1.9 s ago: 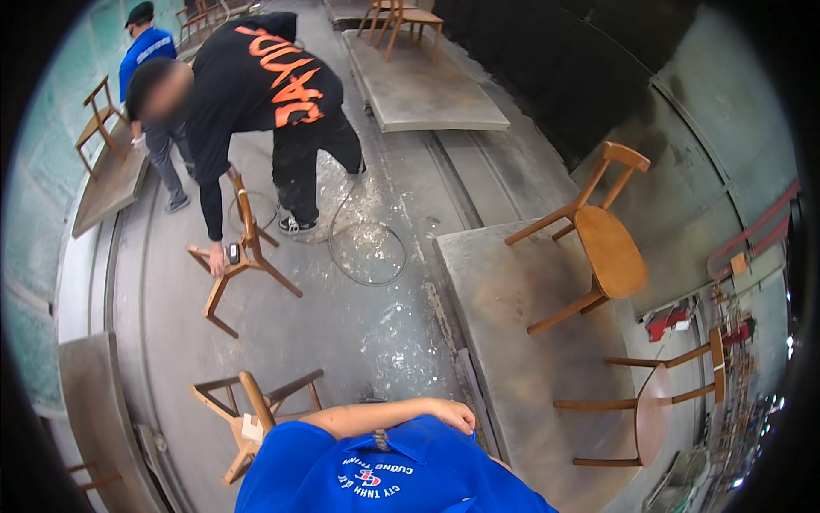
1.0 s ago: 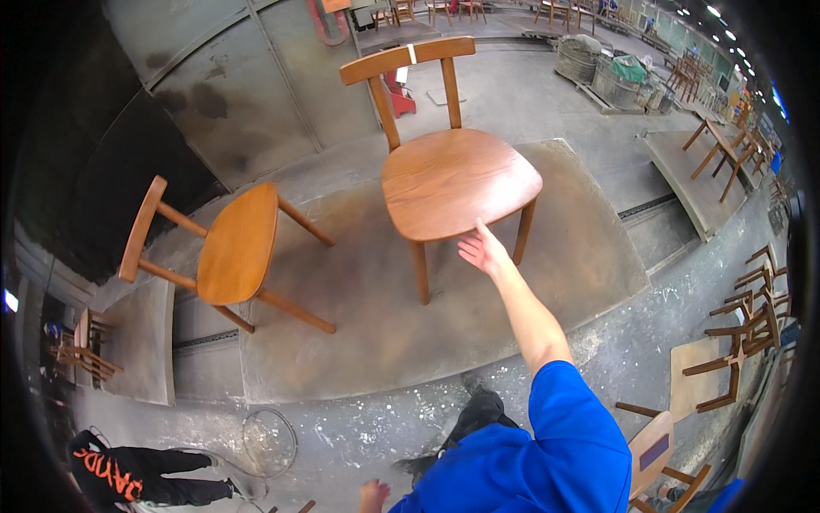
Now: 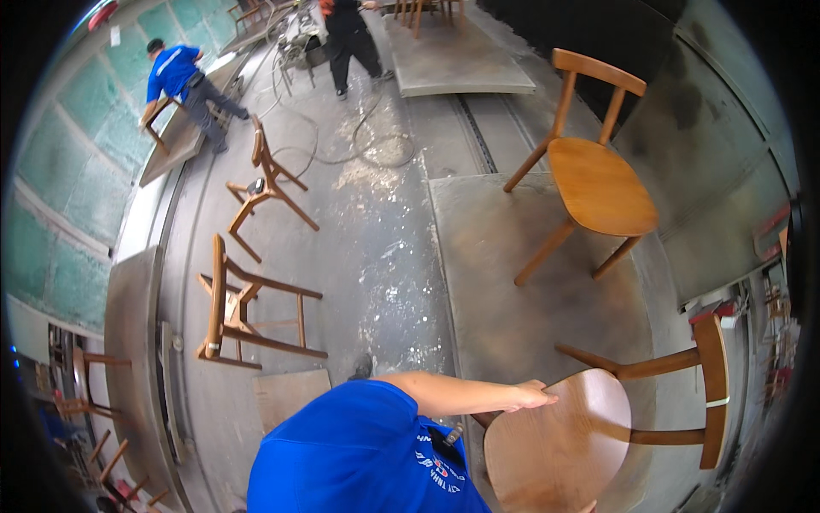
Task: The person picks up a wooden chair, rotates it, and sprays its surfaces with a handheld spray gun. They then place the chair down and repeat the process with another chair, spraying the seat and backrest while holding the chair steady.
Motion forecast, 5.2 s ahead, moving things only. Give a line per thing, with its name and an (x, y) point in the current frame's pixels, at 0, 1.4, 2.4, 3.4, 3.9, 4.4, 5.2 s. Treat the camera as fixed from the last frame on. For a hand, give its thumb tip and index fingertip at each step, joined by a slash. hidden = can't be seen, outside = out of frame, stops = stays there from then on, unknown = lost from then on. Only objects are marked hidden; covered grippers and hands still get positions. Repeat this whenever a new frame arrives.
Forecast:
glossy brown wooden chair with white band: (570, 436) (316, 159) (314, 44) (257, 61) (248, 76) (246, 129) (250, 146)
left hand: (559, 398)/(553, 397) (264, 176)/(279, 188) (279, 54)/(285, 67) (252, 80)/(259, 83) (246, 89)/(253, 95) (247, 144)/(255, 147) (270, 154)/(274, 161)
right hand: (586, 495)/(585, 495) (441, 150)/(440, 163) (377, 21)/(384, 30) (269, 38)/(272, 43) (251, 58)/(254, 62) (244, 118)/(250, 119) (262, 130)/(268, 133)

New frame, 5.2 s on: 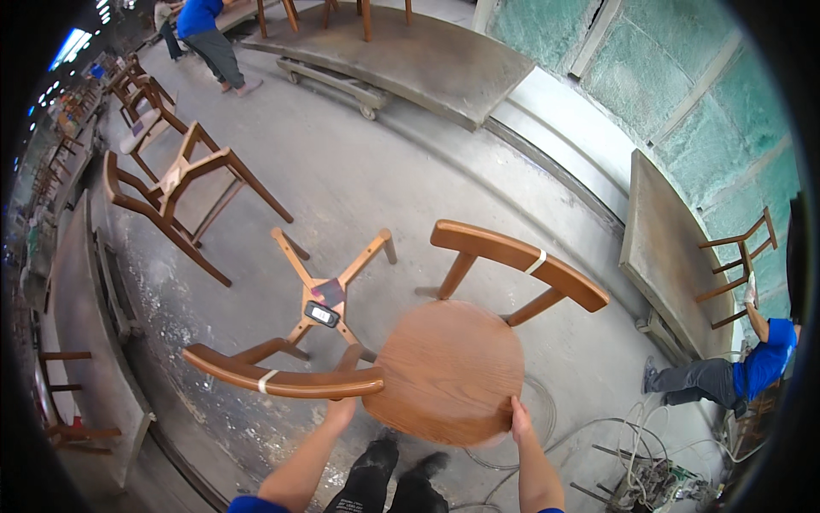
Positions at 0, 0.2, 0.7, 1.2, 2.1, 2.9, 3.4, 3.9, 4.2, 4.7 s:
glossy brown wooden chair with white band: (455, 357) (450, 358) (438, 356) (406, 316) (394, 364) stops
seatless wooden chair frame: (314, 323) (314, 323) (278, 302) (250, 303) (236, 306) (245, 309) stops
metal spray gun with hose: hidden hidden hidden hidden hidden outside outside outside outside (343, 488)
left hand: (351, 381)/(350, 375) (265, 391)/(278, 381) (209, 332)/(214, 333) (156, 307)/(169, 313) (156, 311)/(163, 313) (168, 286)/(178, 294) (170, 284)/(181, 296) (175, 354)/(183, 356) (209, 386)/(209, 386) (253, 353)/(256, 345)
right hand: (514, 396)/(510, 399) (506, 408)/(499, 409) (488, 414)/(483, 415) (429, 380)/(432, 377) (430, 464)/(426, 466) outside outside unknown

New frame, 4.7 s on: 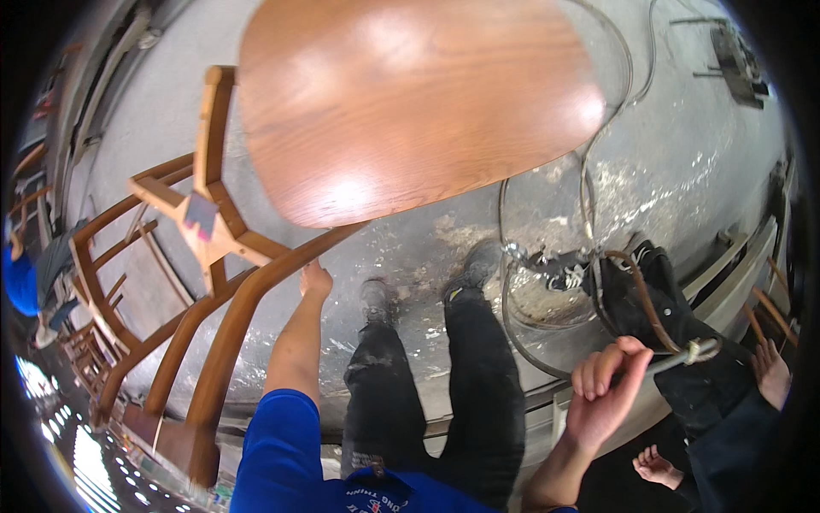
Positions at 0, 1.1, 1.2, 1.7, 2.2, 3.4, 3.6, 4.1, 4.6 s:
small black mobile phone: hidden (371, 276) (376, 217) (395, 55) (437, 89) stops
metal spray gun with hose: (551, 267) (480, 288) (474, 296) (542, 326) hidden (706, 300) hidden hidden hidden
left hand: (322, 270)/(316, 261) (389, 292)/(360, 254) (409, 246)/(370, 198) (442, 75)/(409, 51) (559, 425)/(588, 386) unknown
right hand: (650, 356)/(622, 343) (613, 394)/(612, 396) (612, 401)/(614, 401) (600, 422)/(610, 412) (691, 393)/(708, 365) unknown

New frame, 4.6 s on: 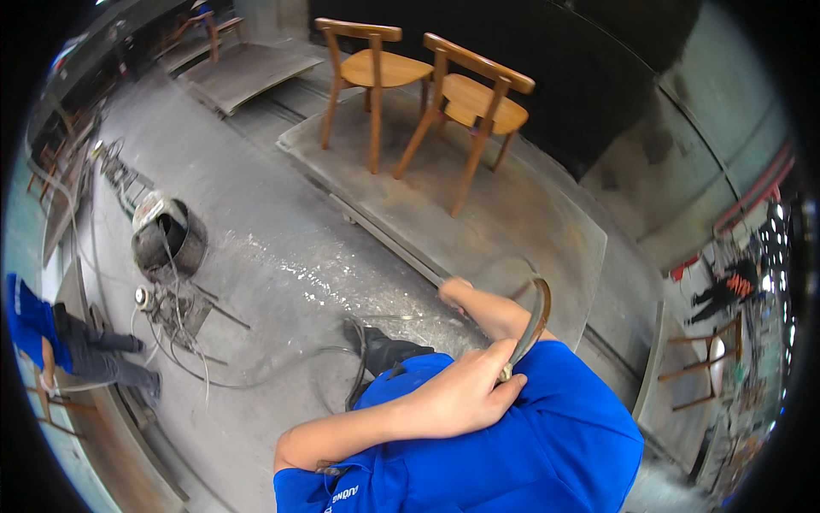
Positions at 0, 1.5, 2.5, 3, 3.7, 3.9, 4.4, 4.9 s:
metal spray gun with hose: hidden (510, 243) (587, 228) (528, 150) (487, 154) (496, 168) (534, 165) (475, 240)
light orange wooden chair: (477, 108) (477, 108) (477, 108) (493, 108) (494, 127) (505, 123) (543, 150) (539, 143)
left hand: (521, 383)/(518, 363) (278, 384)/(281, 401) (403, 122)/(409, 114) (509, 78)/(504, 66) (532, 103)/(521, 96) (533, 120)/(520, 109) (572, 131)/(563, 120) (551, 103)/(541, 102)
right hand: (446, 303)/(448, 305) (514, 229)/(503, 242) (605, 220)/(601, 227) (525, 148)/(529, 156) (488, 145)/(503, 157) (496, 158)/(509, 176) (527, 158)/(545, 177) (476, 231)/(469, 250)

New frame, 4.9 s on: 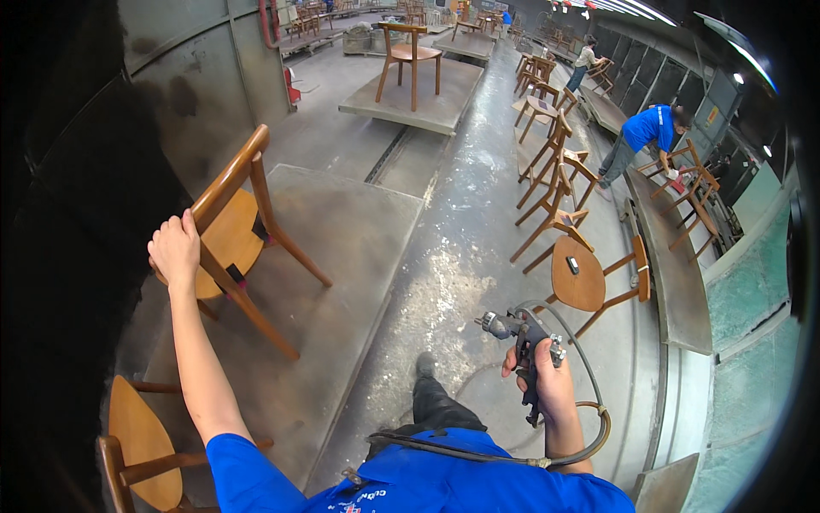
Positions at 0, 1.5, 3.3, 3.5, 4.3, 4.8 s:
metal spray gun with hose: (525, 336) (624, 251) (640, 248) (637, 230) (640, 219) (643, 224)
light orange wooden chair: (228, 244) (347, 205) (346, 268) (339, 261) (355, 258) (362, 257)
left hand: (187, 213)/(179, 231) (316, 302)/(308, 291) (447, 353)/(435, 354) (441, 350)/(435, 349) (463, 354)/(467, 350) (468, 355)/(474, 348)
right hand: (547, 337)/(514, 340) (634, 249)/(612, 234) (679, 262)/(633, 233) (673, 245)/(627, 215) (665, 233)/(627, 209) (662, 235)/(633, 217)

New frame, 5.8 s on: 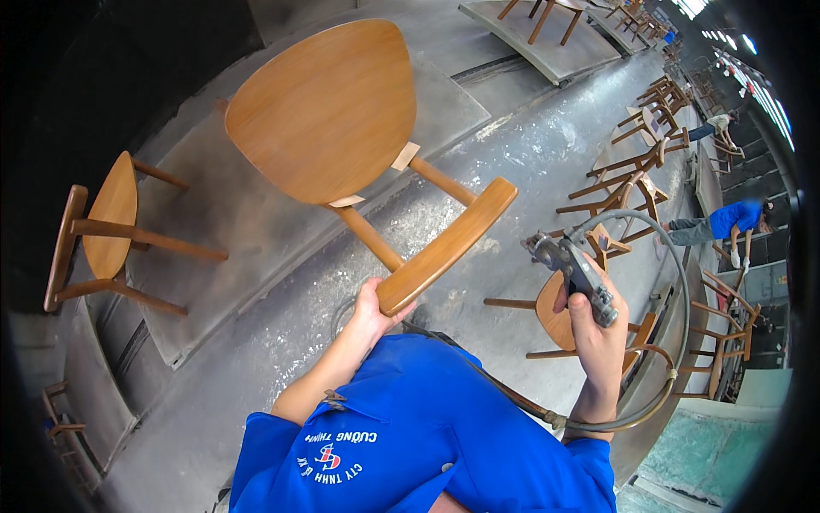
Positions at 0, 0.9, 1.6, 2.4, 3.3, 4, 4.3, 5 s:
metal spray gun with hose: (573, 272) (530, 258) (617, 248) (633, 153) (530, 30) (544, 37) (550, 39) (534, 78)
light orange wooden chair: (333, 135) (339, 136) (351, 130) (301, 50) (286, 50) stops
left hand: (381, 279)/(396, 279) (394, 283)/(408, 283) (401, 277)/(414, 279) (224, 63)/(239, 57) (241, 72)/(240, 70) (319, 43)/(320, 44) (314, 50)/(313, 51) (434, 168)/(434, 175)
right hand: (565, 300)/(571, 255) (515, 277)/(522, 240) (605, 268)/(617, 227) (649, 157)/(624, 169) (539, 18)/(532, 37) (550, 30)/(542, 41) (554, 34)/(546, 46) (540, 71)/(534, 90)

